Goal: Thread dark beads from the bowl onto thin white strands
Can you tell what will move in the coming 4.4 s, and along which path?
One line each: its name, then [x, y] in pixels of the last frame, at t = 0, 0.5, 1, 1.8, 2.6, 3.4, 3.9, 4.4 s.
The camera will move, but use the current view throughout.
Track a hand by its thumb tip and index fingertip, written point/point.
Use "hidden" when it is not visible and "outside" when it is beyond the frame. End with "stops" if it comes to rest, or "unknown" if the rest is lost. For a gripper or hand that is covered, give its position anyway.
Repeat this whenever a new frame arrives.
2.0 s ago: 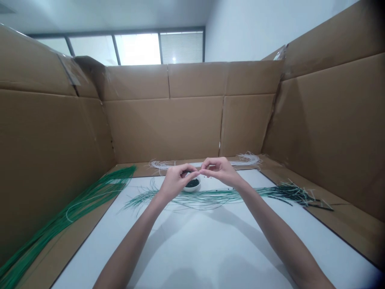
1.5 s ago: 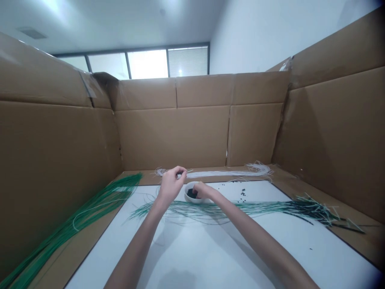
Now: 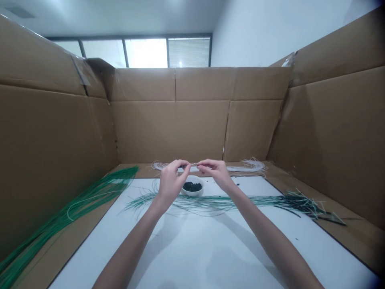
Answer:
thin white strand with dark beads: [191, 165] [200, 170] stops
pinch of dark beads: [198, 165] [208, 170] [207, 170] [206, 171] stops
left hand: [189, 166]/[191, 168] [198, 172]/[201, 174] [199, 173]/[202, 175] [199, 176]/[201, 176] [200, 176]/[202, 177] [200, 177]/[203, 177] [199, 177]/[203, 179] [199, 175]/[201, 175]
right hand: [199, 168]/[196, 166] [209, 171]/[207, 169] [209, 171]/[207, 170] [209, 171]/[206, 174] [207, 172]/[205, 177] [207, 172]/[206, 179] [206, 172]/[206, 178] [206, 171]/[204, 177]

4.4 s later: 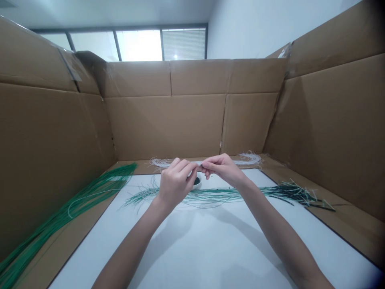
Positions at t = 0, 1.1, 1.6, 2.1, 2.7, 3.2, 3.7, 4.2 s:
right hand: [203, 164]/[201, 170] [202, 166]/[199, 169] [202, 166]/[200, 168] [206, 164]/[203, 158] [206, 162]/[205, 160] stops

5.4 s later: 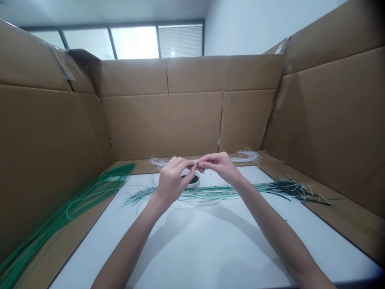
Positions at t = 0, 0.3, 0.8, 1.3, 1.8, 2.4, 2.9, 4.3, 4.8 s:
right hand: [200, 165]/[196, 165] [200, 163]/[196, 166] [199, 167]/[196, 165] [201, 167]/[197, 164] [201, 166]/[198, 165] [201, 165]/[197, 167] [201, 163]/[199, 161] stops

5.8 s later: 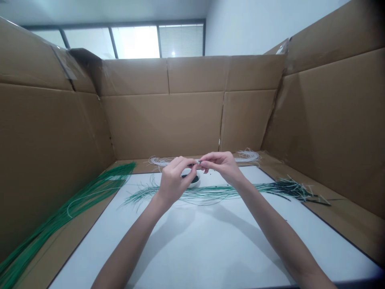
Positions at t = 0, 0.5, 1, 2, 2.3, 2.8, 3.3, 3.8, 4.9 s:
thin white strand with dark beads: [196, 164] [196, 163] [196, 164] [197, 157] [197, 155] [195, 167] stops
left hand: [196, 166]/[198, 166] [196, 167]/[198, 166] [195, 166]/[198, 165] [197, 170]/[195, 155] [189, 165]/[194, 158] [189, 166]/[195, 162] [192, 165]/[197, 168] [194, 165]/[195, 168] [194, 171]/[198, 164]
right hand: [202, 164]/[199, 163] [201, 165]/[199, 163] [201, 164]/[198, 165] [213, 157]/[211, 159] [216, 153]/[216, 155] [207, 166]/[204, 167] [211, 160]/[209, 162] stops

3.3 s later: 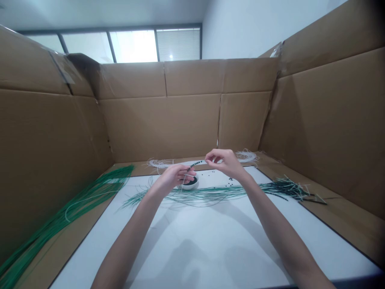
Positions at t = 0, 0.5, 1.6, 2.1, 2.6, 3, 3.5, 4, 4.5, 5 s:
thin white strand with dark beads: [192, 165] [192, 166] [193, 167] [196, 170] [196, 171] [193, 171] [189, 173] [187, 173] [181, 170] [175, 169]
left hand: [189, 167]/[194, 170] [191, 167]/[193, 169] [191, 172]/[196, 165] [194, 173]/[198, 168] [194, 176]/[197, 170] [194, 172]/[196, 168] [193, 171]/[192, 176] [189, 175]/[187, 177] [179, 170]/[180, 175] [175, 170]/[177, 174]
right hand: [207, 161]/[206, 163] [207, 162]/[205, 164] [206, 163]/[204, 165] [207, 163]/[206, 165] [207, 163]/[206, 165] [203, 167]/[201, 169] [195, 172]/[193, 174] [196, 171]/[194, 174] [189, 172]/[188, 172] unknown

